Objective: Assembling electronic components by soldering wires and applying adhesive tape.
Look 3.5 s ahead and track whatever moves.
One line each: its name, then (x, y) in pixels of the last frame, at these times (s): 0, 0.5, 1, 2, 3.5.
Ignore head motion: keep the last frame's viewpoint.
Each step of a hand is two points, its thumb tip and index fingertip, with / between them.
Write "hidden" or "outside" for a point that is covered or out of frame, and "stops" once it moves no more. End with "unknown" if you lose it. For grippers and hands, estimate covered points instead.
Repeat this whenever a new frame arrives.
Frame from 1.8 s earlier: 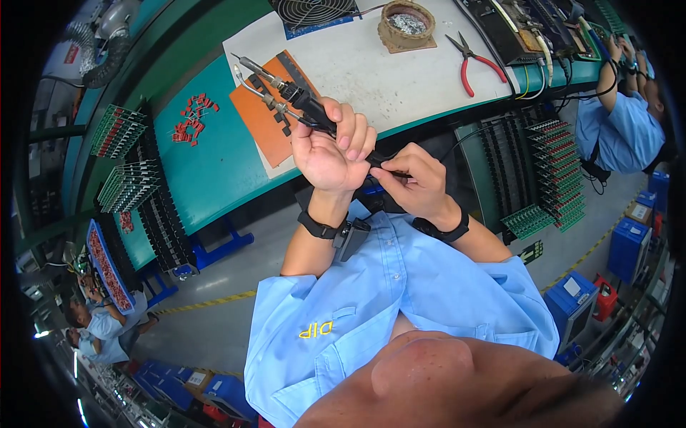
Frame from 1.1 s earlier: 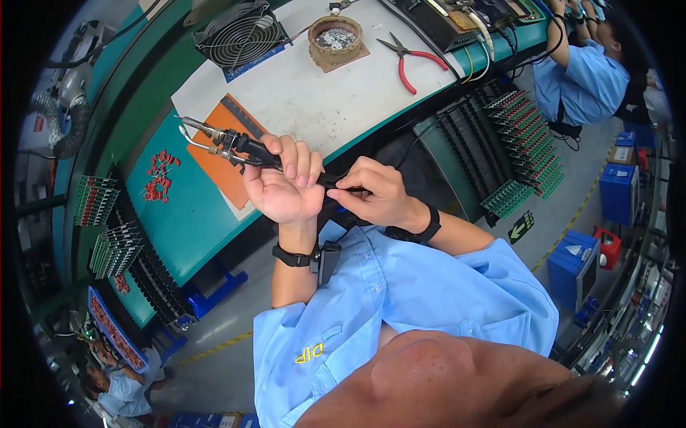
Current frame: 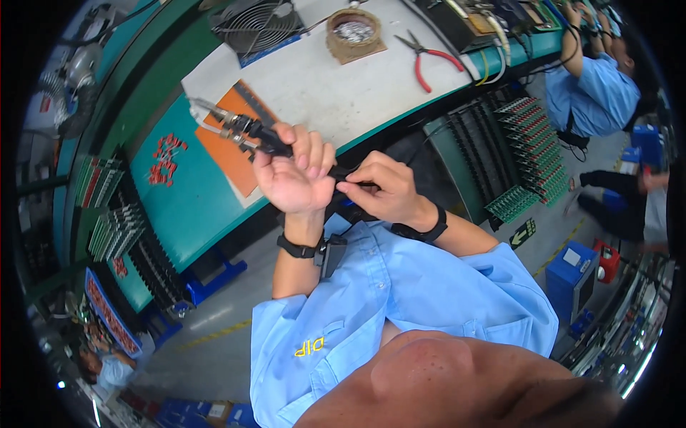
black soldering iron with solder feed tube: (262, 134) (268, 134) (267, 139) (266, 153) (264, 151)

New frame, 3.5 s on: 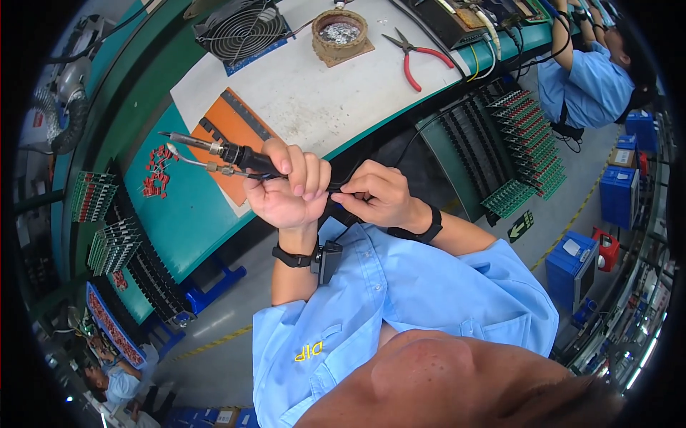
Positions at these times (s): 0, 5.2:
left hand: (238, 165)/(280, 170) (234, 177)/(289, 181)

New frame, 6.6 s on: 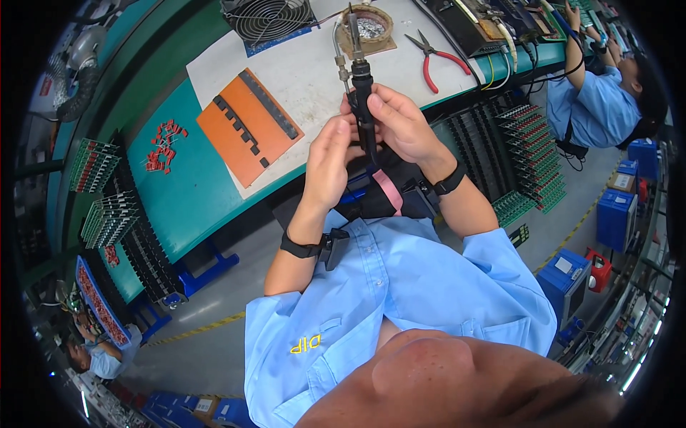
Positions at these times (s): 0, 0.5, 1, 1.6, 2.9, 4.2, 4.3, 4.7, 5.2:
black soldering iron with solder feed tube: (362, 92) (368, 82) (364, 85) (362, 87) (355, 95) (377, 82) (373, 82) (390, 76) (385, 78)
left hand: (346, 121)/(365, 110) (359, 115)/(347, 110) (362, 119)/(351, 111) (363, 122)/(350, 111) (349, 116)/(347, 113) (386, 160)/(385, 145) (386, 158)/(388, 149) (390, 155)/(394, 159) (392, 157)/(396, 160)
right hand: (370, 99)/(345, 98) (382, 82)/(350, 87) (377, 90)/(350, 95) (375, 94)/(350, 94) (363, 105)/(344, 98) (390, 93)/(370, 85) (388, 94)/(368, 85) (399, 86)/(378, 78) (396, 89)/(375, 83)

